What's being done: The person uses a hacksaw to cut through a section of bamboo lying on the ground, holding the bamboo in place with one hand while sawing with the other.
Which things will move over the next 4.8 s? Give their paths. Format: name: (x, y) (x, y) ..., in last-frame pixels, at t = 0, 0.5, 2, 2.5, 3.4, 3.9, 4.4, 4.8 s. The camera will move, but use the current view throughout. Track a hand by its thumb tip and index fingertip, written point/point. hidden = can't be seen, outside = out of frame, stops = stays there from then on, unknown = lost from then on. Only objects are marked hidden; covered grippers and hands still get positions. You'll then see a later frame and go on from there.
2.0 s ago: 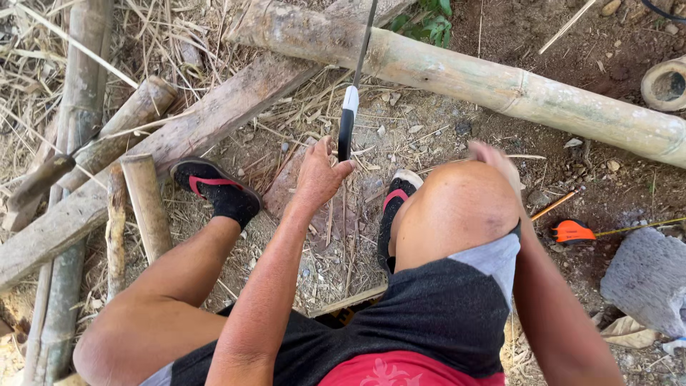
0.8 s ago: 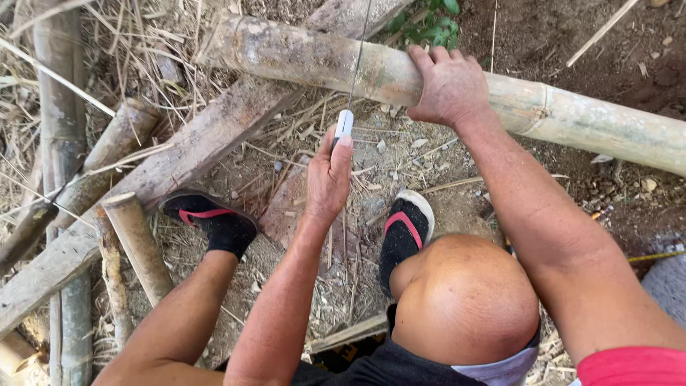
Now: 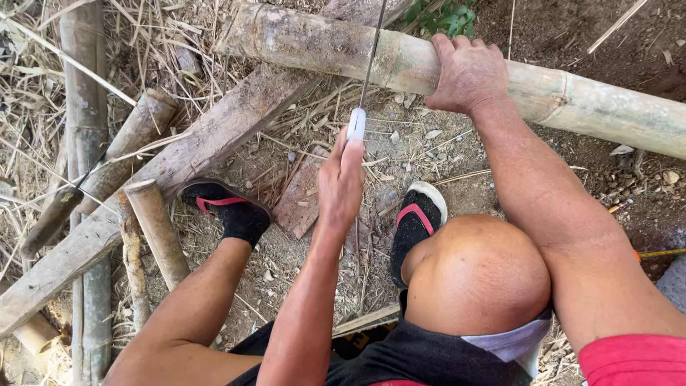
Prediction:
hand saw with white and black handle: (368, 75) (333, 217) (345, 174) (360, 97) (373, 47) (359, 111) (345, 156) (366, 62)
left hand: (357, 140)/(350, 122) (316, 314)/(305, 285) (332, 264)/(323, 235) (356, 148)/(341, 126) (359, 112)/(351, 98) (345, 185)/(334, 163) (331, 246)/(322, 218) (357, 112)/(360, 106)

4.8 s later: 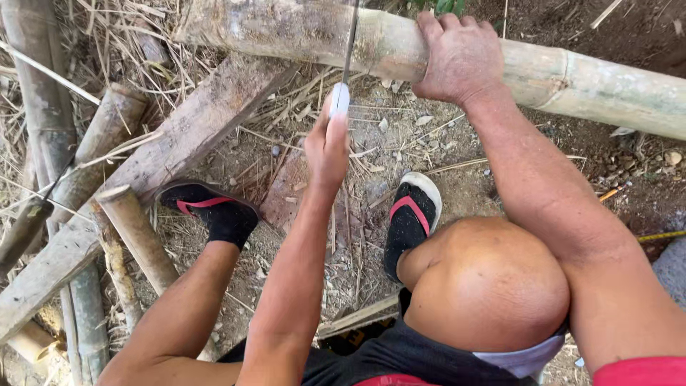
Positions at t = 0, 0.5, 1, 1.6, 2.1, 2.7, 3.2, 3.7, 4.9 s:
hand saw with white and black handle: (349, 51) (352, 58) (344, 99) (362, 34) (333, 161) (356, 36) (346, 122) (356, 21) (336, 161)
left hand: (342, 108)/(346, 100) (339, 135)/(327, 113) (338, 180)/(321, 152) (349, 100)/(346, 80) (319, 266)/(310, 235) (345, 106)/(339, 91) (337, 202)/(321, 177) (344, 82)/(337, 69) (322, 258)/(315, 228)

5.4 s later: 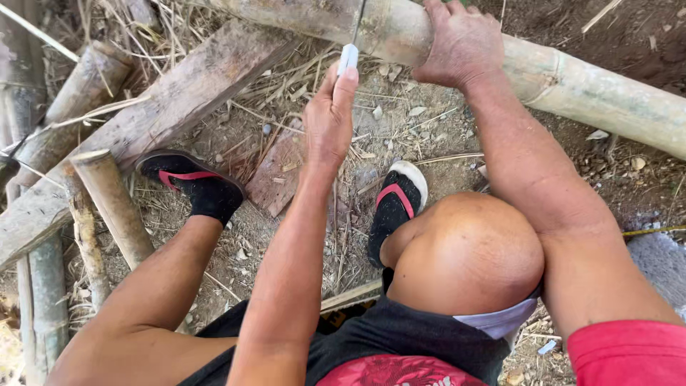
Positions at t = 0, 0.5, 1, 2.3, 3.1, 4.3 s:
hand saw with white and black handle: (360, 17) (327, 121) (323, 145) (356, 27) (334, 93) (337, 71)
left hand: (344, 76)/(344, 75) (311, 201)/(301, 184) (301, 239)/(291, 212) (350, 70)/(337, 56) (322, 158)/(313, 135) (324, 144)/(314, 123)
right hand: (417, 77)/(424, 2) (415, 76)/(426, 9) (416, 79)/(422, 5) (419, 77)/(427, 34) (414, 77)/(425, 54) unknown

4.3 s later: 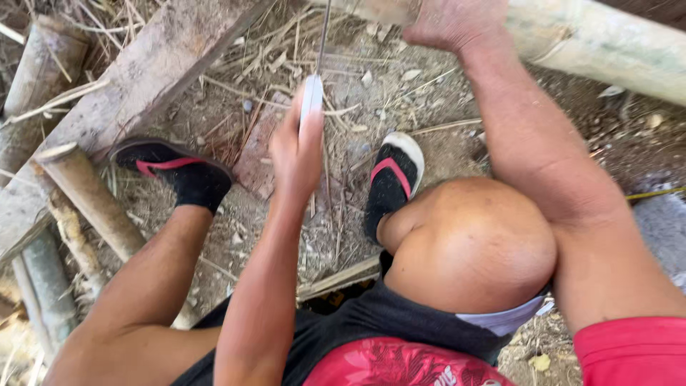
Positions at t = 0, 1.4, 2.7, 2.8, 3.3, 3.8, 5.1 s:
hand saw with white and black handle: (324, 39) (301, 184) outside (326, 48) outside outside outside
left hand: (314, 126)/(302, 101) (284, 279)/(277, 245) (323, 65)/(321, 51) (315, 137)/(306, 107) (327, 64)/(317, 45) (333, 20)/(326, 8) (339, 24)/outside

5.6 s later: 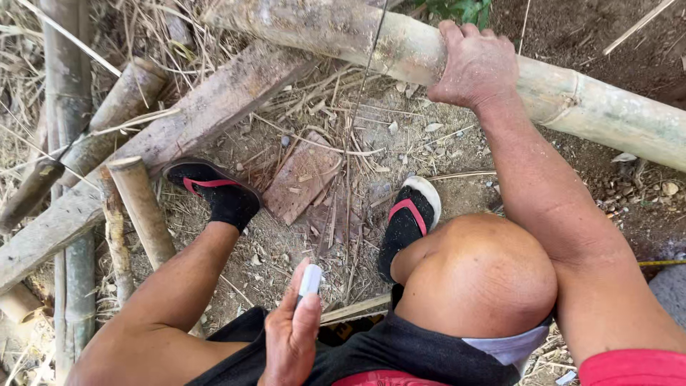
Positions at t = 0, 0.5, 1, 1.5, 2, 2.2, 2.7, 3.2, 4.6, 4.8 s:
hand saw with white and black handle: (334, 202) (370, 67) (361, 95) outside (313, 209) (339, 120) (344, 154) (379, 38) (366, 85) (366, 72)
long thick pale bamboo pole: (546, 93) (543, 101) (547, 99) (536, 91) (524, 92) (533, 85) (540, 93) (552, 95) (545, 101) (549, 95)
left hand: (315, 290)/(307, 260) (353, 139)/(346, 120) (343, 174)/(334, 158) (371, 72)/(371, 76) (309, 213)/(314, 201) (321, 175)/(325, 169) (323, 241)/(319, 221) (363, 105)/(355, 89) (355, 146)/(345, 125) (352, 141)/(344, 121)

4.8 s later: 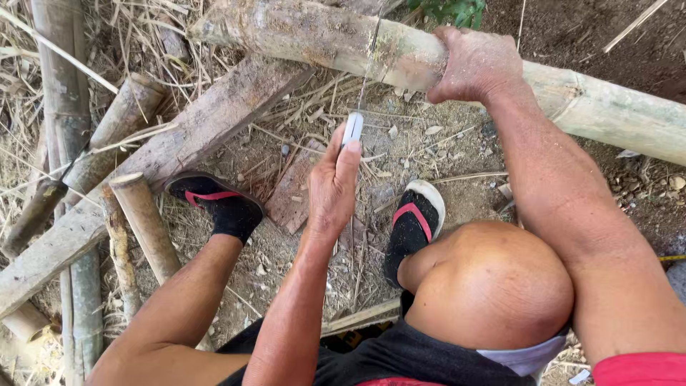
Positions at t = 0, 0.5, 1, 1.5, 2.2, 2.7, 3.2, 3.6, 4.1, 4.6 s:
hand saw with white and black handle: (363, 79) (329, 202) (358, 87) (345, 155) (332, 207) (370, 62) (346, 166) (369, 71) (355, 115) (370, 39)
left hand: (353, 150)/(343, 129) (311, 284)/(307, 253) (346, 170)/(335, 151) (323, 240)/(315, 216) (317, 295)/(313, 263) (358, 137)/(351, 119) (335, 248)/(324, 222) (357, 146)/(349, 124) (342, 197)/(333, 180) (362, 105)/(354, 88)
right hand: (438, 105)/(443, 36) (443, 101)/(444, 34) (435, 98)/(453, 27) (443, 103)/(455, 36) (442, 101)/(455, 33) (444, 101)/(456, 38) (444, 101)/(457, 35) (448, 105)/(458, 41) (444, 104)/(455, 36) (443, 98)/(453, 33)

